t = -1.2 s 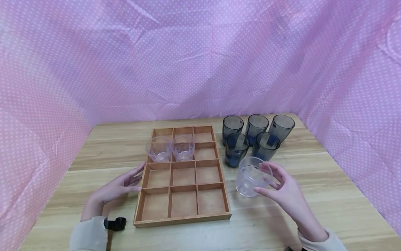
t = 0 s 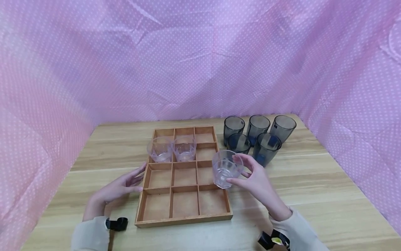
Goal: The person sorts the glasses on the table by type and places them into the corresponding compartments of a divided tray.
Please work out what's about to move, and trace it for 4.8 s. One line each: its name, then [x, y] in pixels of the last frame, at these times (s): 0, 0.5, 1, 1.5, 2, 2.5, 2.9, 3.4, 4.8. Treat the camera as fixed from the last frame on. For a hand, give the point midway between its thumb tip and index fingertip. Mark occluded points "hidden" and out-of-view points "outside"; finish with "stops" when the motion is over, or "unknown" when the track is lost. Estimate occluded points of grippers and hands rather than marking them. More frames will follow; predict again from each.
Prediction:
clear faceted glass: [227, 169] [221, 165] [214, 161] [210, 157] [207, 152] [206, 147] stops
right hand: [229, 168] [223, 163] [216, 159] [211, 155] [209, 149] [207, 145] stops

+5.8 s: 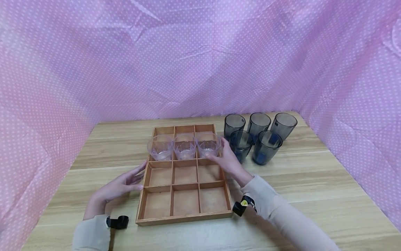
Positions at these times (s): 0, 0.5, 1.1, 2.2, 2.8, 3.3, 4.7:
right hand: [213, 147] [215, 149] [222, 150] [238, 154] [245, 152] [251, 149] [246, 143]

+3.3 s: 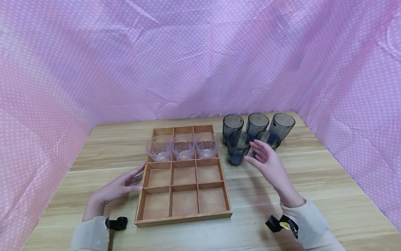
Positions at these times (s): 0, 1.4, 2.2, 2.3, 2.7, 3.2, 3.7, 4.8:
tall smoky blue glass: [238, 148] [238, 148] [236, 149] [236, 149] [237, 150] [232, 151] [214, 154] [175, 159]
right hand: [249, 149] [244, 143] [238, 144] [238, 145] [240, 145] [234, 145] [216, 149] [172, 154]

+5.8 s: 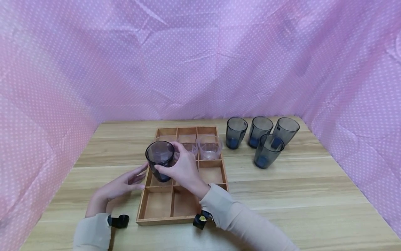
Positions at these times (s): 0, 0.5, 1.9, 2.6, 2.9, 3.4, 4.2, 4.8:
right hand: [159, 155] [157, 159] [159, 165] [189, 156] [212, 152] [249, 147] [276, 142] [276, 144]

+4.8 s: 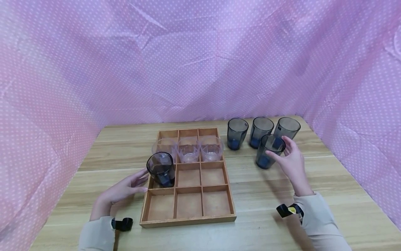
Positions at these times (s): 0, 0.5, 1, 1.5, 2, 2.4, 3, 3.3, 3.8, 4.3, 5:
tall smoky blue glass: [269, 151] [269, 151] [267, 152] [261, 157] [254, 157] [242, 156] [208, 160] [201, 159] [193, 160] [191, 164] [190, 168]
right hand: [276, 144] [276, 145] [273, 147] [266, 150] [257, 150] [245, 149] [211, 153] [202, 152] [192, 154] [190, 158] [188, 163]

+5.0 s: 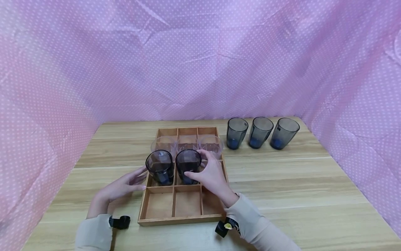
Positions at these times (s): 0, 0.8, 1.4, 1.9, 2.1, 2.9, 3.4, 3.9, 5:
right hand: [188, 162] [192, 161] [219, 147] [237, 133] [239, 132] [241, 126] [240, 126] [238, 127] [240, 134]

